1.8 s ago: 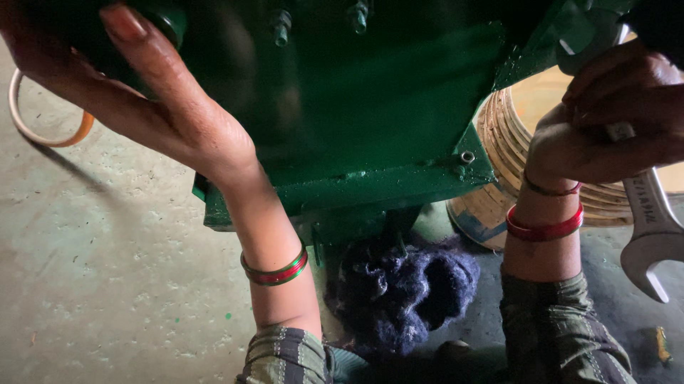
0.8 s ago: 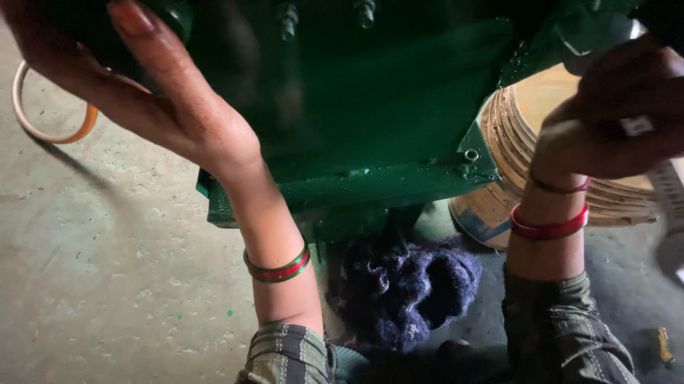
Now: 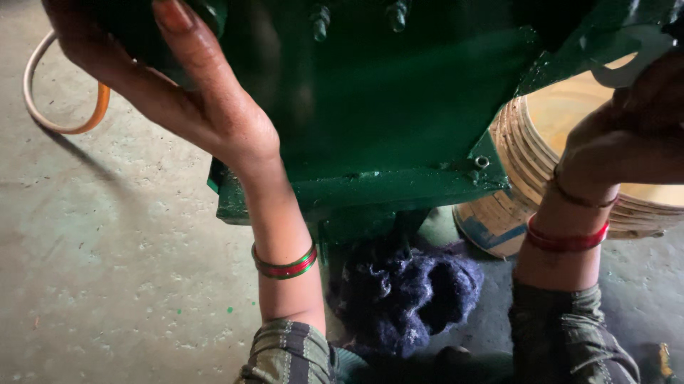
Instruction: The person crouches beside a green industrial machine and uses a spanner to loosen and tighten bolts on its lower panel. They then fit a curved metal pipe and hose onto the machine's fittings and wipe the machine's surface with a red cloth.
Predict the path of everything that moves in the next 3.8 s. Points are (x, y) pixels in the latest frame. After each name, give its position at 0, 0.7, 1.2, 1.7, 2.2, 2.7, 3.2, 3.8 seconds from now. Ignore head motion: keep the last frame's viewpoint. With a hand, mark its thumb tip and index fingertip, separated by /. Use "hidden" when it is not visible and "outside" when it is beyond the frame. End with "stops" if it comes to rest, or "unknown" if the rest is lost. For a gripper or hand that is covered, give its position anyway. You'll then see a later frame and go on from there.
large steel open-ended spanner: (645, 62) outside outside (646, 137) (579, 184) outside (680, 232) (534, 67)
right hand: outside/(648, 118) outside/(672, 115) outside (681, 121)/outside (574, 159)/(494, 152) outside (571, 256)/(558, 199) (514, 88)/(454, 146)

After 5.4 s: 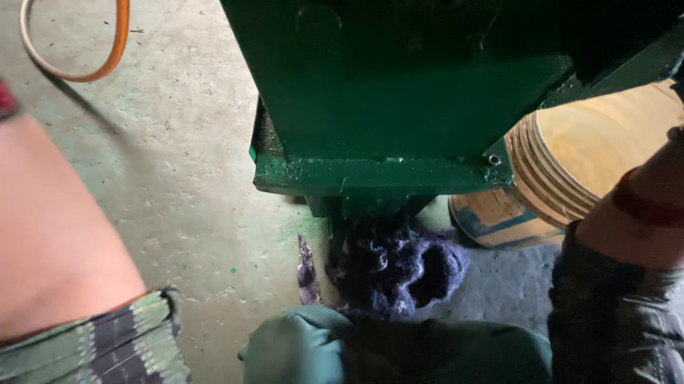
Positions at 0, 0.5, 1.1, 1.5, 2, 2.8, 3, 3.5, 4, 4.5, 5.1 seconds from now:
hose with curved metal pipe: (107, 69) (107, 69) (107, 69) (107, 69) (107, 69) (107, 69) (107, 69) (195, 146) outside outside hidden

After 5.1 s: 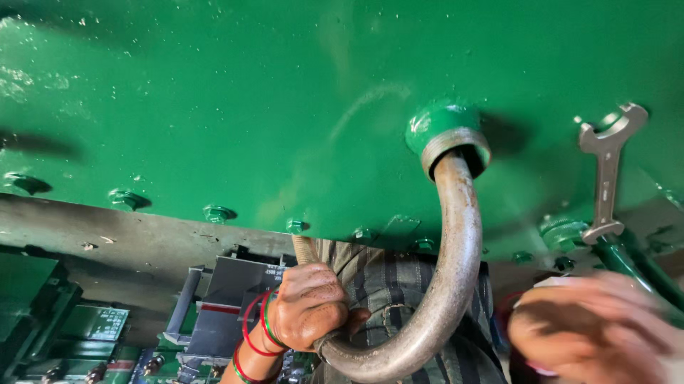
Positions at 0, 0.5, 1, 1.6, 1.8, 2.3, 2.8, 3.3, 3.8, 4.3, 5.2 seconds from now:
hose with curved metal pipe: (342, 357) (347, 374) (336, 382) (392, 335) (397, 320) (456, 304) (574, 319) outside outside outside outside
left hand: (367, 313)/(334, 316) (364, 337)/(330, 330) (361, 346)/(332, 339) (350, 357)/(312, 354) (349, 353)/(315, 351) (365, 355)/(322, 353) (366, 379)/(347, 373) outside outside outside outside
right hand: (557, 339)/(653, 329) (453, 317)/(425, 252) (430, 351)/(418, 281) (396, 368)/(401, 366) (390, 358)/(389, 307) (445, 357)/(426, 287) outside/(529, 346) outside/(603, 332) outside outside/(503, 314) outside

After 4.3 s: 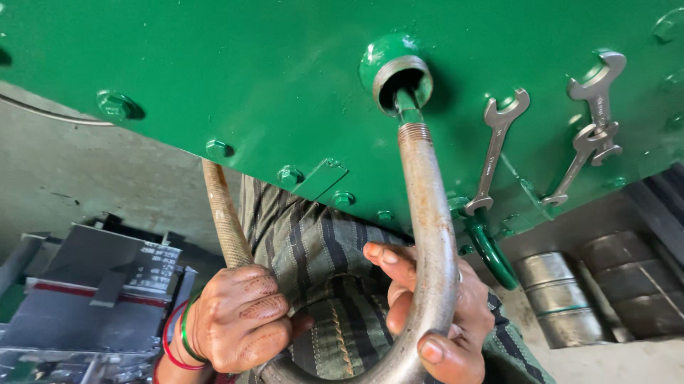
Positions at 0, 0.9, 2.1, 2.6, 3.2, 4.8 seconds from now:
hose with curved metal pipe: (419, 341) (427, 342) (428, 346) (435, 346) (430, 344) (215, 133)
left hand: (308, 322)/(265, 329) (305, 330)/(259, 336) (301, 340)/(260, 342) (300, 341)/(257, 346) (297, 337)/(259, 335) (341, 98)/(305, 46)
right hand: (433, 341)/(400, 257) (416, 334)/(442, 347) (432, 371)/(398, 278) (409, 357)/(402, 285) (442, 353)/(399, 269) (264, 112)/(166, 116)

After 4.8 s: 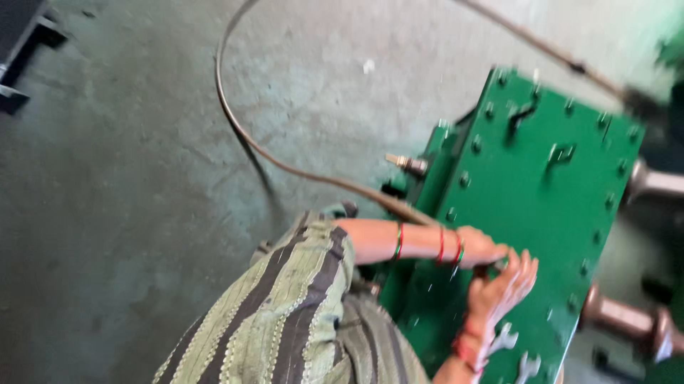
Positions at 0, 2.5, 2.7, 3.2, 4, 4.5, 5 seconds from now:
hose with curved metal pipe: (427, 220) (440, 257) (441, 254) (433, 237) (367, 243) stops
left hand: (501, 275)/(516, 258) (406, 242)/(440, 219) (374, 235)/(405, 226) (365, 268)/(373, 273) outside/(325, 376) outside outside
right hand: (482, 247)/(519, 228) (502, 310)/(573, 332) (442, 338)/(481, 353) (332, 361)/(351, 368) outside unknown

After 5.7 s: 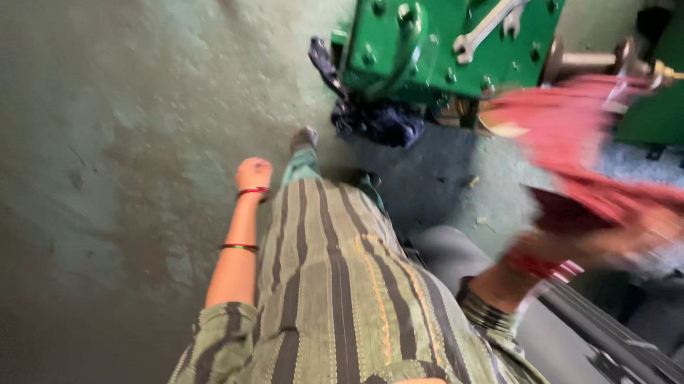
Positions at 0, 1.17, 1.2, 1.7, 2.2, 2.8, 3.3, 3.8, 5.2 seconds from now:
red cloth: (577, 144) (377, 85) (371, 89) (350, 69) (332, 50) (401, 114) (469, 82) stops
left hand: (274, 151)/(273, 149) (347, 204)/(350, 204) (352, 194)/(354, 194) (346, 168)/(351, 166) (358, 159)/(360, 158) (333, 150)/(338, 144) (318, 154)/(323, 149) (328, 158)/(339, 152) (331, 158)/(343, 152)
right hand: (616, 205)/(625, 206) (378, 93)/(392, 70) (362, 107)/(373, 86) (271, 154)/(265, 150) (355, 45)/(358, 35) (394, 126)/(409, 114) (463, 76)/(481, 77) stops

